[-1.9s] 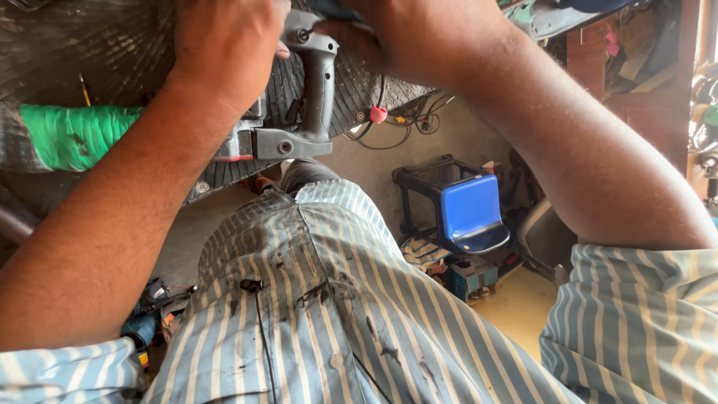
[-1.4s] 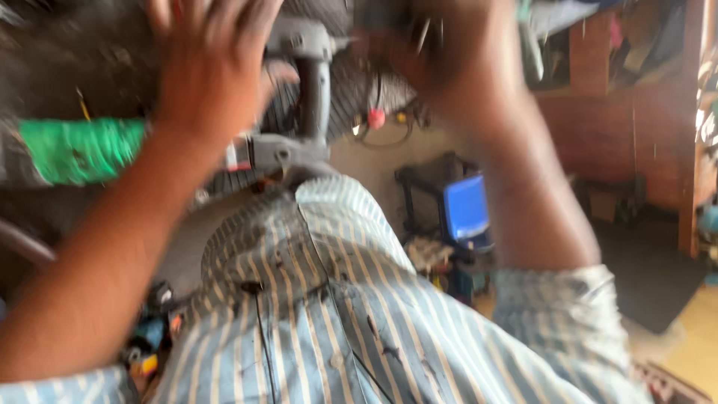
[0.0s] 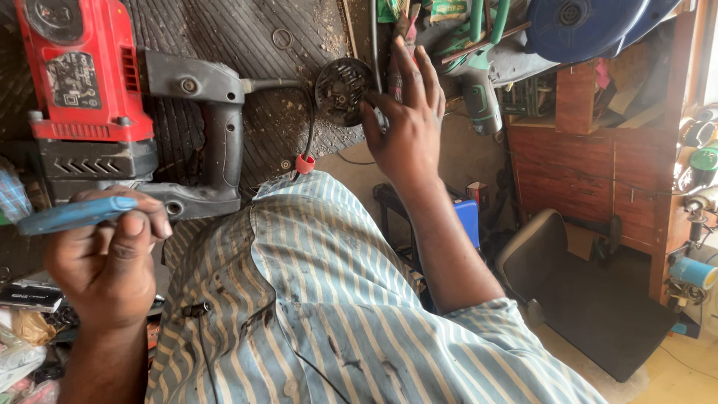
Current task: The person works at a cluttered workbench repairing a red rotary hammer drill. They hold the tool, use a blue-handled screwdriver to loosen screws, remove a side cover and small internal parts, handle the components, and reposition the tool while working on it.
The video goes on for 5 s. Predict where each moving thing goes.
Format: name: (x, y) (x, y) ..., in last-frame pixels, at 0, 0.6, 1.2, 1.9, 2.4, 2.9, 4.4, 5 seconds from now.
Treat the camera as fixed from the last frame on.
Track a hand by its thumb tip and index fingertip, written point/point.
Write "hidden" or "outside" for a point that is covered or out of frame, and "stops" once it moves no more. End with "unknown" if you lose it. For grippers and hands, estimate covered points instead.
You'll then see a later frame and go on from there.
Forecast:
red rotary hammer drill: (95, 129) (95, 129) (95, 129) (73, 151) (73, 147) (75, 148) (82, 146) (85, 145)
blue T-handle screwdriver: (79, 214) (127, 196) outside (58, 274) (7, 307) (26, 286) (142, 220) (133, 236)
left hand: (136, 219)/(143, 210) (175, 204)/(185, 200) (36, 251)/(43, 232) (110, 256)/(115, 253) (9, 363)/(6, 270) (57, 272)/outside (138, 223)/(136, 221) (185, 273)/(190, 253)
right hand: (366, 108)/(368, 93) (350, 106)/(352, 91) (355, 96)/(354, 81) (199, 207)/(178, 205) (205, 198)/(184, 193) (203, 203)/(188, 197) (192, 215)/(188, 200) (195, 217)/(186, 196)

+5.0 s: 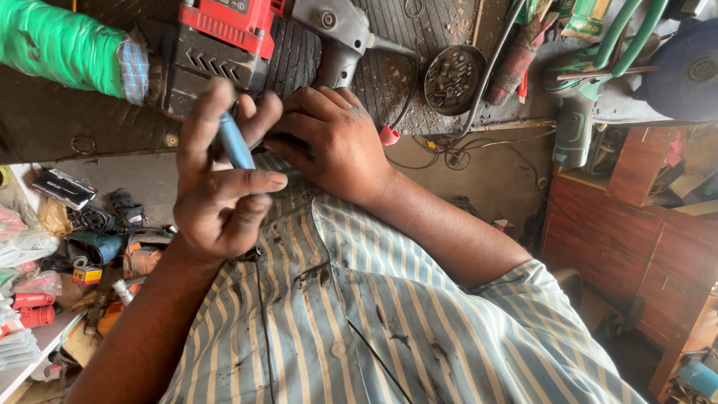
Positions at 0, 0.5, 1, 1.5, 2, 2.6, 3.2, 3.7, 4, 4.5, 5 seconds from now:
blue T-handle screwdriver: (236, 144) (279, 186) (240, 155) (262, 164) (260, 173) (257, 176) (265, 175) (272, 181) (275, 166) (234, 172) (10, 26)
left hand: (267, 196)/(279, 179) (261, 189)/(278, 168) (279, 216)/(282, 118) (282, 190)/(208, 100) (273, 145)/(268, 149) (278, 146)/(268, 149) (276, 150)/(277, 151) (264, 166)/(277, 155) (283, 162)/(277, 145) (281, 181)/(244, 149) (113, 76)/(96, 52)
right hand: (277, 152)/(277, 128) (288, 160)/(273, 107) (270, 155)/(260, 124) (260, 162)/(260, 144) (276, 155)/(263, 141) (276, 156)/(265, 131) (291, 150)/(279, 117) (285, 156)/(273, 129) (282, 153)/(282, 133) (274, 156)/(278, 136) (288, 140)/(295, 127)

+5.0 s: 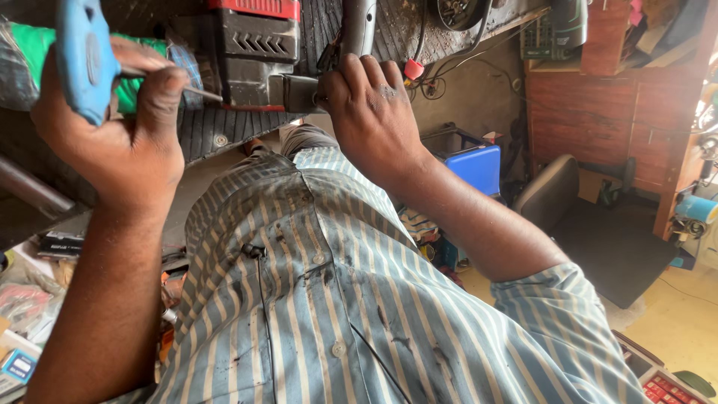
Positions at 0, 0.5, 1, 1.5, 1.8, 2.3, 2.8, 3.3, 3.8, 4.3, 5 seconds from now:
red rotary hammer drill: (258, 22) (256, 21) (256, 20) (253, 24) (254, 23) (254, 23) (254, 23) (253, 22) (230, 78) (245, 55) (255, 50)
blue T-handle screwdriver: (88, 58) (113, 69) hidden hidden hidden hidden hidden hidden outside stops
left hand: (180, 83)/(151, 65) (198, 90)/(163, 62) (99, 21)/(87, 6) (85, 5)/outside (119, 43)/(112, 20) (232, 136)/(241, 125) (249, 135)/(214, 80) (220, 106)/(164, 25) (174, 159)/(172, 121) outside/(203, 18) (191, 148)/(180, 141)
right hand: (327, 103)/(330, 88) (336, 99)/(328, 86) (324, 111)/(322, 104) (326, 116)/(320, 98) (372, 56)/(375, 49) (394, 34)/(399, 8) (422, 79)/(436, 22) (358, 53)/(325, 12) (420, 34)/outside outside/(336, 5) (393, 32)/(342, 46)

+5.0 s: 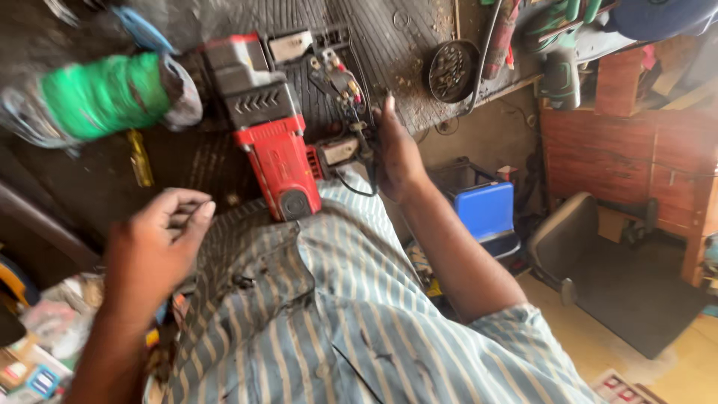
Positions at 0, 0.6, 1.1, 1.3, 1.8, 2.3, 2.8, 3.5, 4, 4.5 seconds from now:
red rotary hammer drill: (265, 123) (246, 130) (245, 133) (247, 131) (249, 131) (253, 137) (271, 168) (263, 164) stops
left hand: (206, 205)/(197, 197) (298, 186)/(285, 178) (333, 186)/(329, 188) (325, 174)/(324, 169) (353, 142)/(336, 106) (346, 219)/(324, 191) (337, 209)/(315, 173) (338, 210)/(313, 170) (343, 212)/(322, 169) (341, 212)/(324, 171)
right hand: (392, 99)/(347, 108) (372, 87)/(370, 79) (313, 100)/(319, 48) (319, 94)/(339, 50) (344, 80)/(342, 40) (370, 184)/(353, 175) (370, 189)/(335, 161) (373, 183)/(350, 158) stops

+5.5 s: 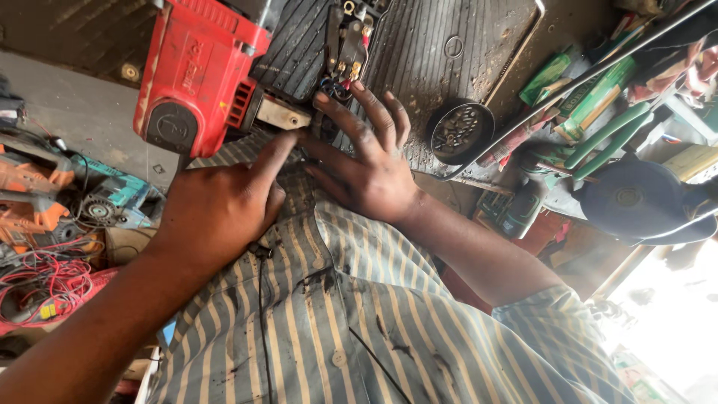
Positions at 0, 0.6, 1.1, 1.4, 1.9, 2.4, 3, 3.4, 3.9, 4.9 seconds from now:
red rotary hammer drill: (213, 28) (212, 22) (212, 29) (213, 29) (200, 29) (215, 4) stops
grey plastic handle cover: hidden hidden hidden hidden hidden hidden hidden hidden outside (401, 61)
left hand: (272, 190)/(288, 130) (283, 194)/(287, 125) (267, 195)/(286, 131) (269, 186)/(291, 128) (255, 191)/(261, 144) (174, 120)/(166, 94) outside outside outside (273, 155)/(282, 84)
right hand: (314, 171)/(308, 144) (313, 182)/(314, 133) (314, 177)/(311, 139) (339, 148)/(378, 101) (303, 142)/(320, 100) (420, 134)/(433, 117) (367, 120)/(373, 103) (343, 156)/(357, 143) (311, 168)/(327, 157) (331, 167)/(344, 114)

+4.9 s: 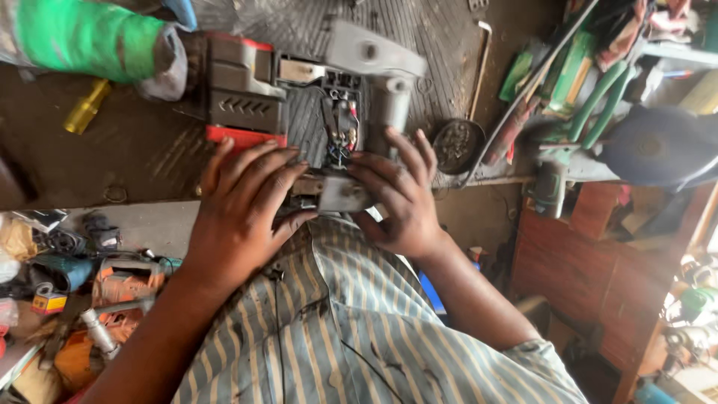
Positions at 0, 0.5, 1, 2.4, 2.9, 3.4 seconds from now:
grey plastic handle cover: (384, 114) (419, 89) (407, 89) stops
small metal screw: hidden hidden hidden hidden (278, 171) (274, 42)
left hand: (311, 216)/(302, 164) (290, 191)/(298, 180) (280, 188)/(280, 181) (467, 144)/(468, 144) (269, 172)/(284, 164) (275, 47)/(267, 22)
right hand: (358, 210)/(354, 168) (383, 167)/(398, 122) (465, 154)/(470, 149) (464, 160)/(477, 140) (423, 184)/(427, 175) (318, 103)/(330, 66)

